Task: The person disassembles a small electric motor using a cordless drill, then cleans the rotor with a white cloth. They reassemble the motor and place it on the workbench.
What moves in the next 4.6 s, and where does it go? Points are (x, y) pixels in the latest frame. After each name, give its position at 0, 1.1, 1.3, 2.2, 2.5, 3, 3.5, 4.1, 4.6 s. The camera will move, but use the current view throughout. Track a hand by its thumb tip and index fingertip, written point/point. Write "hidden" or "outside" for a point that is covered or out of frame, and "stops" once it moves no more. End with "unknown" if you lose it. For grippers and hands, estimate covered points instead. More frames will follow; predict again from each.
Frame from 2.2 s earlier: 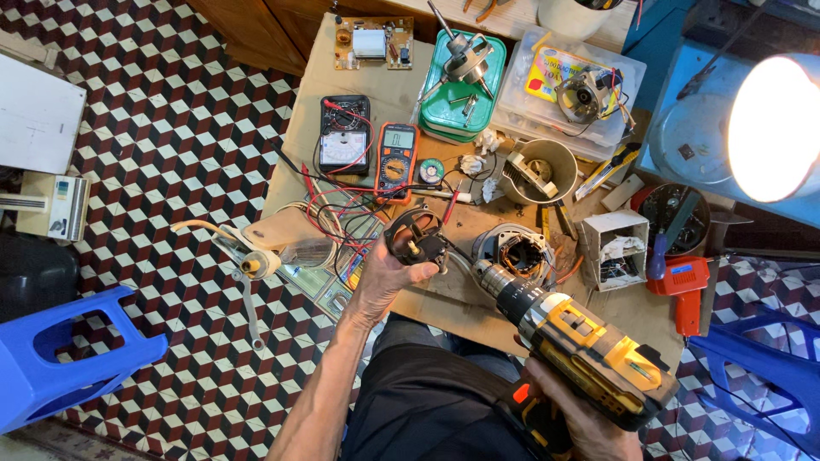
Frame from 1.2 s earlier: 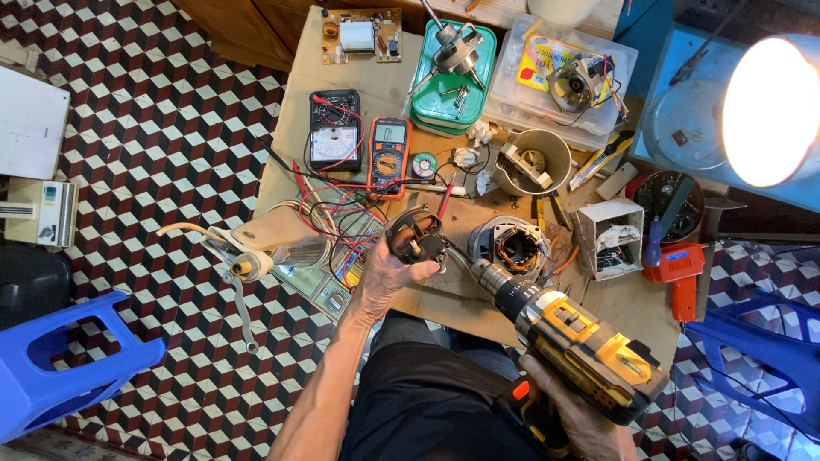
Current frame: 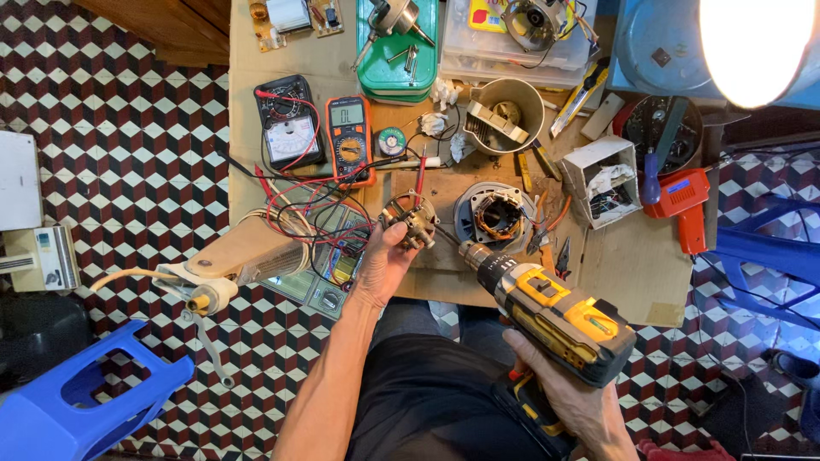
yellow and black cordless drill: (553, 315) (547, 301) (544, 298) (523, 291) (517, 293) (515, 281) (565, 367) (653, 312) (662, 274)
metal motor end bracket: (410, 222) (408, 220) (403, 218) (408, 219) (407, 220) (408, 212) (423, 204) (378, 200) (406, 228)
left hand: (401, 225)/(408, 204) (413, 236)/(410, 209) (409, 242)/(408, 208) (411, 235)/(412, 205) (410, 233)/(412, 206) (417, 223)/(414, 200) (438, 216)/(415, 192) (368, 185)/(371, 183) (374, 220)/(389, 209)
right hand: (511, 338)/(515, 321) (506, 331)/(511, 322) (503, 327)/(511, 326) (487, 337)/(479, 303) (510, 340)/(474, 314) (474, 317)/(484, 295) (532, 398)/(546, 373) (636, 316)/(625, 308) (641, 275)/(629, 269)

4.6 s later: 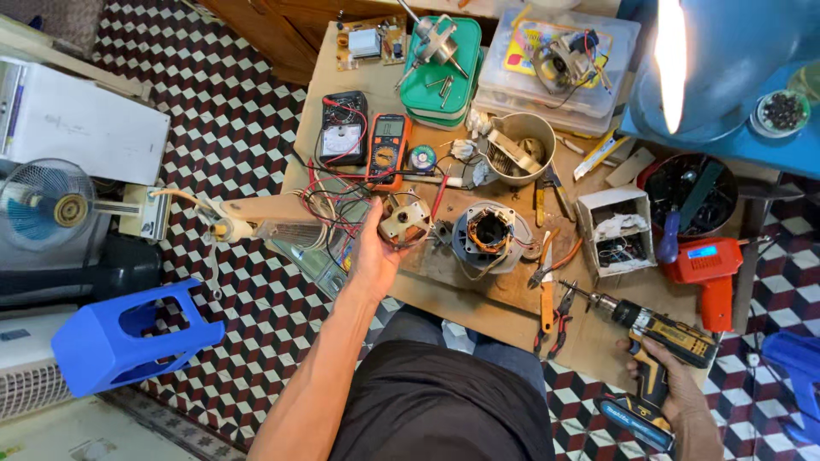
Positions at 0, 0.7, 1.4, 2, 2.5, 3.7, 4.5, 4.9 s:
metal motor end bracket: (405, 220) (483, 205) (547, 142) (550, 138) (521, 148) (359, 156) (387, 130) (498, 131)
small crumpled white cloth: (480, 172) hidden hidden hidden hidden (459, 176) (448, 127) (551, 159)
left hand: (377, 204)/(396, 201) (456, 193)/(476, 182) (532, 159)/(543, 146) (537, 156)/(546, 138) (493, 135)/(522, 133) (335, 160)/(354, 154) (365, 132)/(383, 126) (471, 133)/(487, 129)
right hand: (650, 345)/(640, 338) (647, 305)/(655, 296) (562, 171)/(578, 145) (568, 163)/(579, 144) (602, 186)/(599, 168) (456, 193)/(465, 186) (480, 148)/(477, 143) (588, 178)/(578, 171)

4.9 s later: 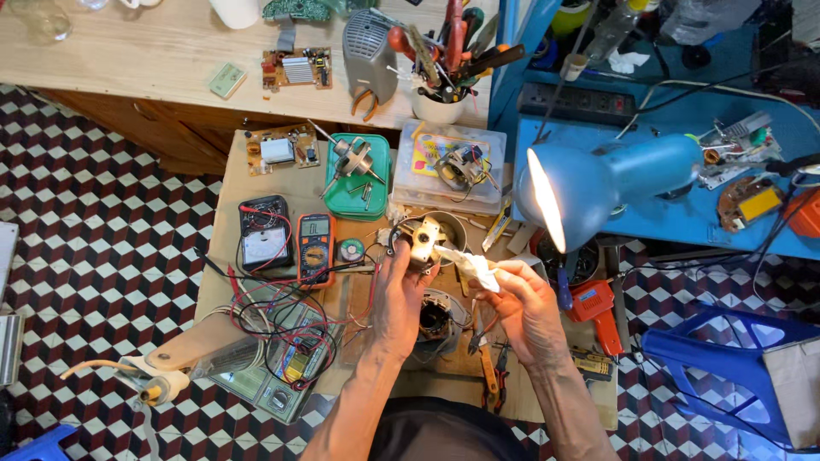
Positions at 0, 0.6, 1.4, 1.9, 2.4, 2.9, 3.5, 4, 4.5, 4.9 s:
metal motor end bracket: (422, 242) (461, 242) (434, 255) (436, 255) (432, 272) (472, 289) (488, 309) (459, 305) (463, 292) (461, 270)
small crumpled white cloth: (471, 268) (488, 279) (463, 308) (518, 287) (499, 281) (499, 281) (499, 281) (499, 281) hidden hidden
stained white cloth: (528, 287) (528, 287) (528, 287) (528, 287) (528, 287) (531, 287) (493, 255) (484, 254) (505, 256) (502, 273)
left hand: (400, 249)/(411, 240) (472, 271)/(454, 238) (444, 284)/(427, 249) (439, 275)/(428, 252) (412, 280)/(419, 270) (438, 260)/(465, 275) (495, 270)/(487, 266) (456, 261)/(458, 274) (448, 255)/(454, 272) (430, 245)/(452, 258)
right hand: (501, 274)/(492, 267) (507, 320)/(510, 303) (474, 307)/(469, 294) (518, 290)/(520, 280) (539, 283)/(541, 277) (561, 285)/(561, 285) (522, 255)/(512, 254) (527, 245)/(514, 240) (525, 240)/(523, 232) (510, 282)/(506, 265)

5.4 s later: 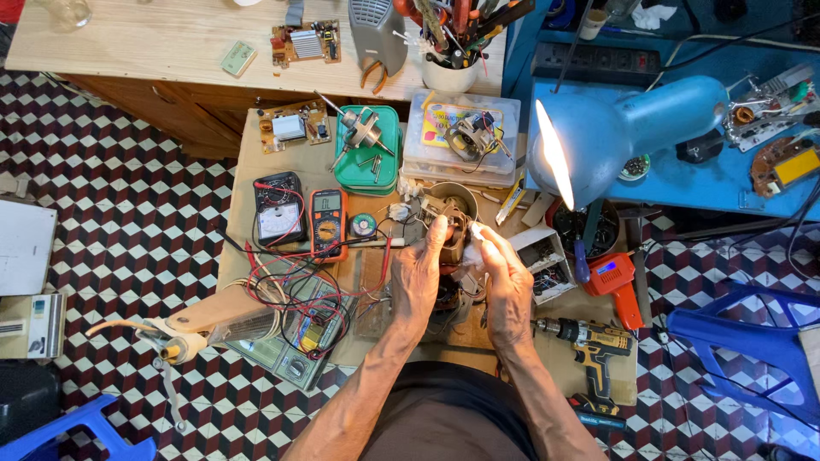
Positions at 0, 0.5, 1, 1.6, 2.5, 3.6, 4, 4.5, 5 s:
stained white cloth: (474, 246) (470, 248) (471, 252) (486, 255) (489, 256) (472, 268) (466, 253) (467, 255) (472, 259)
left hand: (441, 223)/(453, 234) (444, 228)/(456, 238) (446, 229)/(459, 237) (420, 227)/(449, 233) (426, 232)/(456, 229) (424, 232)/(454, 232) (427, 234)/(458, 233) (434, 235)/(460, 236) (445, 244)/(465, 238)
right hand: (490, 247)/(478, 228) (472, 249)/(474, 235) (476, 248)/(476, 239) (501, 244)/(502, 231) (503, 250)/(506, 230) (492, 257)/(492, 236) (470, 255)/(474, 241) (475, 250)/(479, 240) (483, 246)/(483, 241)

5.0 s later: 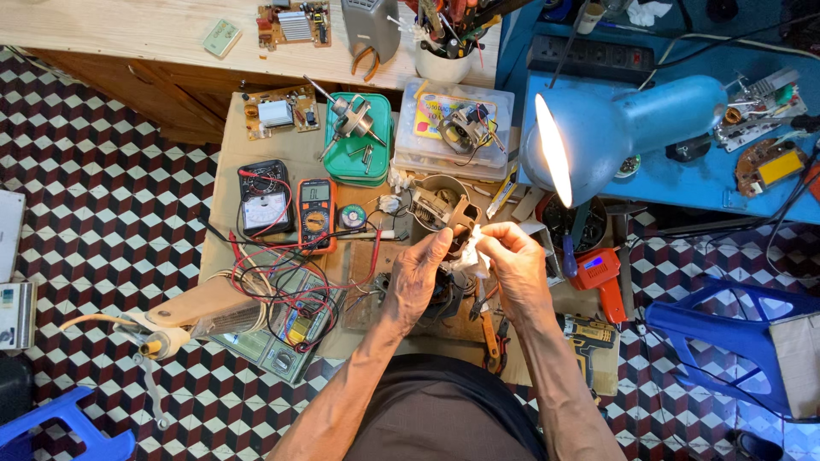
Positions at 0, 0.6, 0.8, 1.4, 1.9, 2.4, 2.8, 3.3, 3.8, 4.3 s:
metal motor end bracket: (460, 227) (448, 225) (448, 225) (460, 220) (443, 225) (446, 228) (453, 229) (447, 235) (467, 226) (445, 229)
stained white cloth: (470, 252) (464, 237) (466, 234) (478, 260) (491, 261) (465, 228) (485, 246) (469, 240) (484, 257) (464, 240)
left hand: (444, 237)/(462, 230) (428, 225)/(454, 221) (425, 224)/(454, 221) (436, 232)/(456, 225) (403, 222)/(435, 222) (412, 226)/(446, 224) (434, 234)/(453, 228) (428, 223)/(454, 224) (449, 234)/(459, 228) (430, 215)/(451, 223)
right hand: (480, 239)/(480, 234) (460, 247)/(469, 225) (465, 246)/(471, 225) (476, 238)/(471, 234) (500, 242)/(497, 229) (467, 241)/(475, 226) (473, 232)/(479, 228) (471, 247)/(472, 230) (482, 243)/(482, 239) (468, 255)/(468, 229)

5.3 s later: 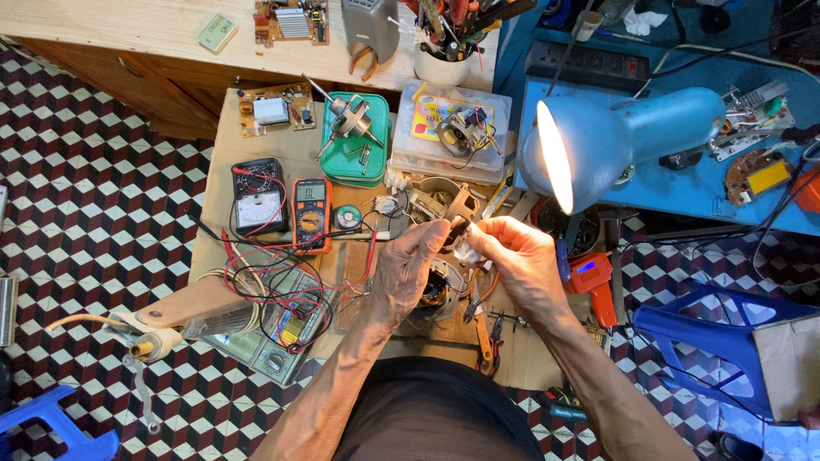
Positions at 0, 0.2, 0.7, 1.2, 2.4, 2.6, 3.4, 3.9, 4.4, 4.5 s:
metal motor end bracket: (461, 215) (461, 217) (452, 223) (455, 228) (447, 225) (450, 223) (464, 229) (467, 226) (463, 214) (468, 222)
stained white cloth: (469, 247) (476, 239) (503, 229) (495, 220) (478, 250) (469, 255) (490, 223) (495, 224) (485, 238) (491, 237)
left hand: (440, 231)/(453, 222) (434, 233)/(447, 220) (415, 219)/(447, 217) (427, 224)/(460, 223) (461, 242)/(450, 222) (462, 240)/(450, 223) (458, 233)/(466, 221) (468, 239)/(472, 223) (464, 234)/(462, 217) (458, 233)/(464, 217)
right hand: (477, 237)/(471, 237) (487, 230)/(476, 227) (516, 233)/(510, 220) (487, 226)/(499, 207) (503, 237)/(484, 239) (478, 246)/(477, 240) (488, 234)/(496, 224) (495, 238)/(497, 225) (478, 250)/(482, 239) (495, 246)/(497, 237)

